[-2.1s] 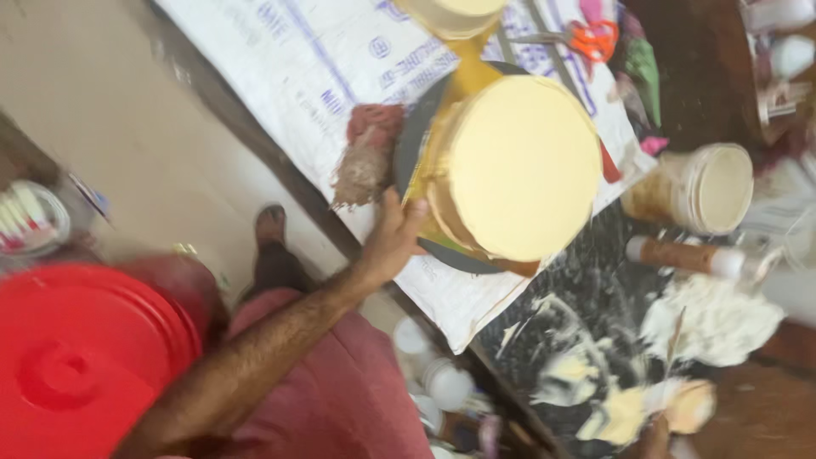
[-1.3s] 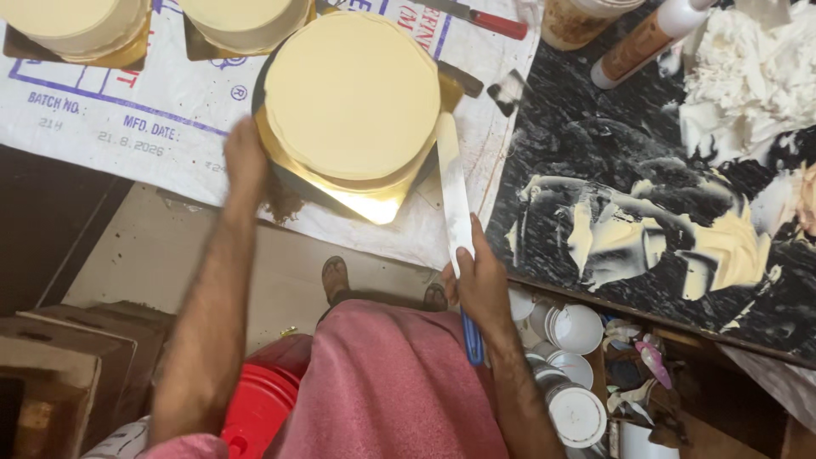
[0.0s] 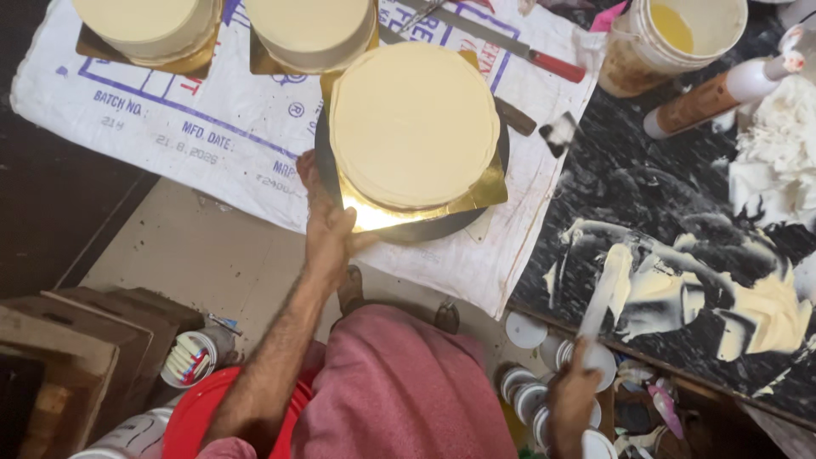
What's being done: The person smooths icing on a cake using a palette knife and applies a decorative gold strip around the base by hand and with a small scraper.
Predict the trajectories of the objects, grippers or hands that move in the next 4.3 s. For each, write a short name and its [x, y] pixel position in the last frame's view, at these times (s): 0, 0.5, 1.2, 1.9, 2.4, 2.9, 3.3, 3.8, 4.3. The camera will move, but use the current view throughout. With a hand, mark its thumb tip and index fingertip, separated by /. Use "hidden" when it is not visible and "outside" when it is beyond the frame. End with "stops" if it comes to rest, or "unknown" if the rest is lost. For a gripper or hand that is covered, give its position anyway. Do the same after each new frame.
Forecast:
round iced cake on gold board: [413, 130] [421, 141] [427, 140] [425, 139] [423, 138] [423, 143] [436, 144] [432, 134] [434, 133]
blue-handled palette knife: [590, 331] [595, 257] [550, 163] [482, 194] [465, 202] [460, 203] [457, 220] [479, 206] [475, 210]
left hand: [346, 213]/[335, 189] [355, 224]/[360, 222] [368, 242]/[353, 212] [403, 270]/[397, 240] [347, 226]/[329, 190] [402, 266]/[380, 234] [316, 187]/[336, 177] [393, 239]/[393, 229] [386, 234]/[370, 210]
right hand: [571, 360]/[589, 334] [569, 325]/[588, 291] [552, 222]/[559, 187] [498, 240]/[494, 217] [492, 248]/[486, 217] [485, 257]/[480, 221] [485, 275]/[480, 238] [497, 265]/[493, 228] [491, 270]/[487, 231]

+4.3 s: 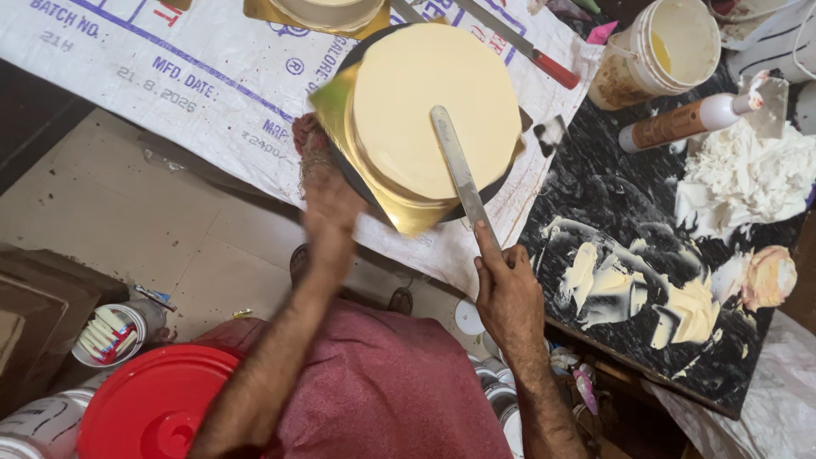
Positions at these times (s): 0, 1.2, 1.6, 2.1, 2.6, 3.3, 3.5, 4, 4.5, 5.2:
round iced cake on gold board: [433, 116] [443, 137] [415, 119] [423, 118] [417, 103] [414, 108] [431, 119] [412, 132] [412, 132] [426, 139]
dark round cake turntable: [423, 128] [431, 145] [418, 132] [462, 150] [453, 135] [420, 138] stops
blue-handled palette knife: [471, 201] [379, 226] [677, 345] [568, 341] [650, 368] [529, 364] [628, 360] [617, 329] stops
small shiny rectangular scraper: [549, 134] [549, 134] [549, 134] [549, 134] [549, 134] [549, 134] [549, 134] [545, 148] [581, 174] [463, 265]
left hand: [370, 214]/[354, 186] [362, 221]/[360, 188] [339, 194]/[336, 176] [363, 180]/[351, 155] [349, 176]/[342, 153] [337, 157]/[309, 120] [346, 166]/[321, 123] [331, 193]/[326, 169] [314, 182]/[306, 153] [326, 184]/[310, 171]
right hand: [478, 263]/[480, 224] [422, 281]/[421, 238] [618, 375]/[633, 358] [530, 374]/[550, 357] [604, 390]/[627, 374] [524, 406]/[534, 380] [586, 387]/[606, 369] [549, 157]/[579, 178] [586, 177]/[601, 181] [482, 257]/[480, 244]

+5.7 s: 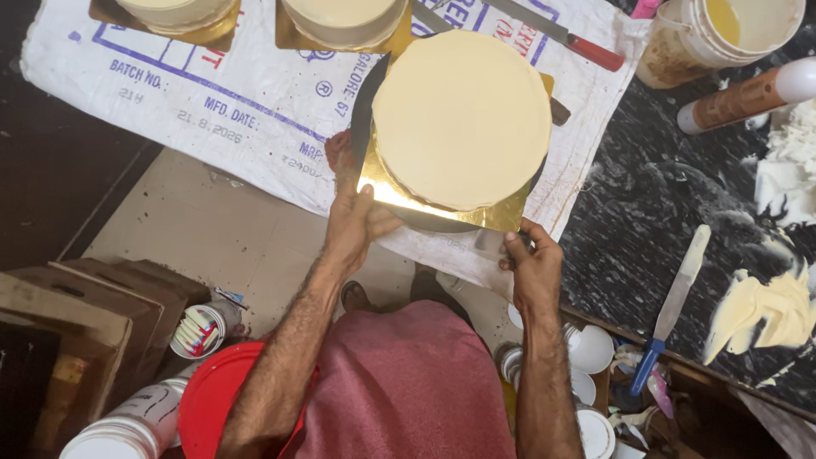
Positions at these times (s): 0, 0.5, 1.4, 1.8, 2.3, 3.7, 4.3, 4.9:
round iced cake on gold board: [460, 125] [463, 127] [456, 129] [455, 126] [454, 131] stops
small shiny rectangular scraper: [497, 241] [498, 247] [564, 216] [542, 205] [539, 202] [530, 208] [524, 206] [519, 206]
left hand: [369, 187]/[377, 167] [368, 188]/[365, 163] [391, 236]/[380, 192] [420, 281]/[424, 241] [406, 286]/[413, 229] [382, 263]/[365, 213] [377, 247]/[363, 196] [389, 271]/[379, 214]
right hand: [508, 237]/[509, 221] [508, 238]/[511, 223] [570, 240]/[569, 226] [542, 231]/[541, 217] [537, 229]/[536, 214] [530, 232]/[532, 218] [523, 236]/[529, 219] [519, 242]/[525, 222]

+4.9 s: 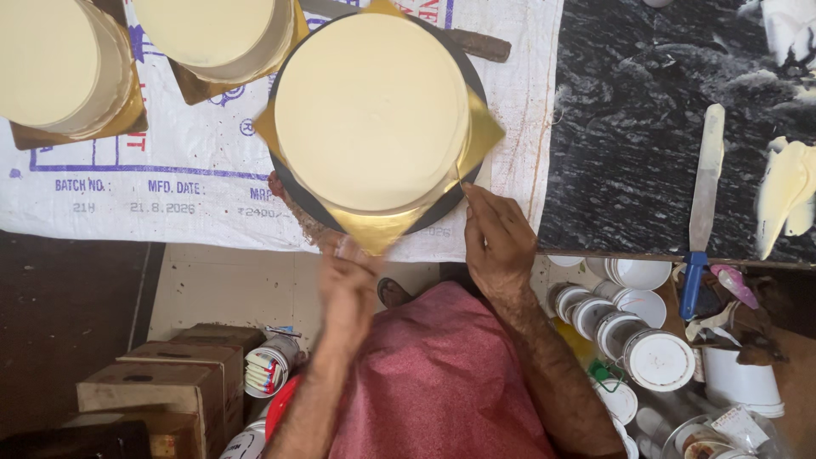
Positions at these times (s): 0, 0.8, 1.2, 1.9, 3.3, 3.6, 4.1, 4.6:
round iced cake on gold board: [372, 117] [371, 123] [386, 120] [366, 134] [347, 139] [340, 132] [340, 135] [347, 132]
dark round cake turntable: [377, 125] [377, 131] [387, 129] [371, 138] [363, 150] [361, 145] [361, 149] [367, 144]
small shiny rectangular scraper: [460, 172] [451, 213] [632, 202] [659, 27] stops
white triangular serrated scraper: hidden hidden hidden hidden [475, 158] [463, 164] [459, 173] [459, 178]
left hand: [367, 280]/[340, 226] [353, 270]/[330, 222] [311, 221]/[314, 199] [321, 227]/[313, 205] [253, 158]/[273, 148] [310, 225]/[314, 212] [343, 276]/[306, 227] [355, 275]/[321, 222]
right hand: [475, 209]/[471, 187] [475, 239]/[472, 221] [614, 213]/[618, 203] [497, 165]/[517, 147] [486, 180]/[489, 165] [480, 206]/[484, 185] [474, 213]/[480, 191] [474, 216]/[481, 194]

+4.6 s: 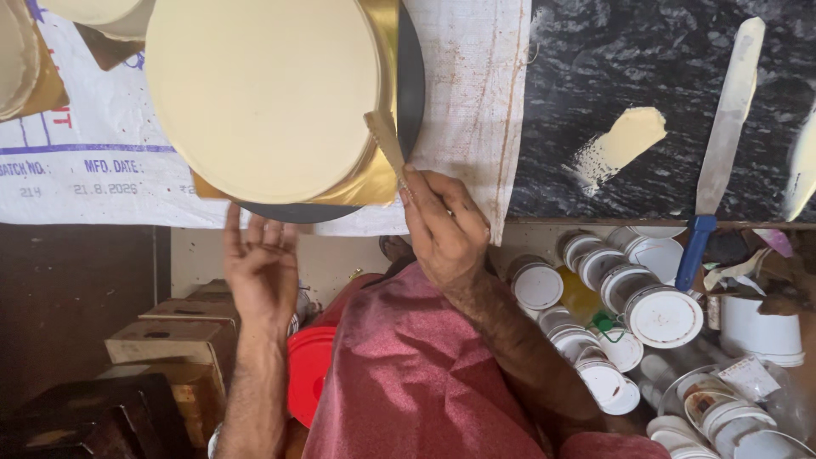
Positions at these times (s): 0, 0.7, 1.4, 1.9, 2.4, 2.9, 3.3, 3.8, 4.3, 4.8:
round iced cake on gold board: [268, 84] [269, 83] [278, 55] [271, 91] [283, 100] [312, 83] [295, 80] [290, 91] [278, 90] [280, 105]
dark round cake turntable: [296, 97] [295, 97] [302, 64] [297, 90] [298, 94] [315, 92] [299, 87] [297, 99] [299, 97] [297, 110]
small shiny rectangular scraper: outside outside outside outside outside [458, 76] [358, 127] [358, 153] [659, 195] [407, 142]
white triangular serrated scraper: [386, 143] [385, 149] [559, 206] [590, 58] stops
left hand: [292, 254]/[254, 193] [361, 287]/[355, 219] [239, 200]/[249, 182] [232, 188]/[248, 168] [244, 209]/[244, 190] [177, 101]/[201, 89] [234, 192]/[258, 179] [282, 263]/[266, 220] [284, 268]/[268, 226] [270, 269]/[247, 215]
right hand: [407, 191]/[410, 165] [407, 200]/[408, 175] [572, 248]/[566, 226] [673, 45]/[684, 49] outside [529, 89]/[541, 84] [430, 128]/[440, 122] [419, 151]/[426, 138] [660, 217]/[662, 200] [449, 178]/[461, 180]

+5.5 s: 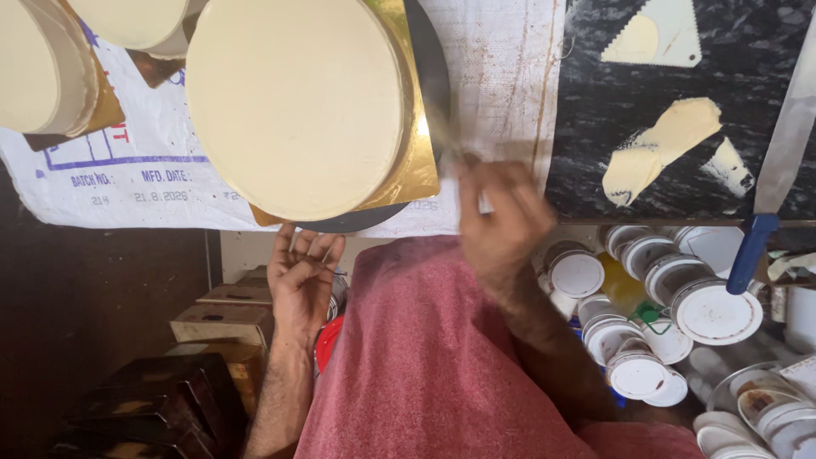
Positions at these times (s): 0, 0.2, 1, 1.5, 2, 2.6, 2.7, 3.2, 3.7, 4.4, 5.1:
dark round cake turntable: [326, 110] [323, 107] [326, 107] [320, 104] [321, 104] [326, 101] [322, 102] stops
small shiny rectangular scraper: [446, 138] [465, 111] [431, 129] [428, 125] [429, 114] [454, 114] [454, 114] [470, 94] [476, 92] [478, 84] [474, 92]
left hand: [318, 264]/[297, 216] [318, 263]/[297, 217] [315, 259]/[287, 208] [312, 258]/[280, 207] [308, 260]/[276, 209] stops
right hand: [463, 159]/[471, 159] [470, 155]/[477, 159] [460, 155]/[466, 155] [458, 151]/[464, 144] [458, 148]/[467, 140] [467, 142]/[473, 141] [462, 145]/[468, 137] [470, 146]/[475, 152] [471, 142]/[474, 140] [472, 137]/[476, 137] [473, 145]/[477, 151]

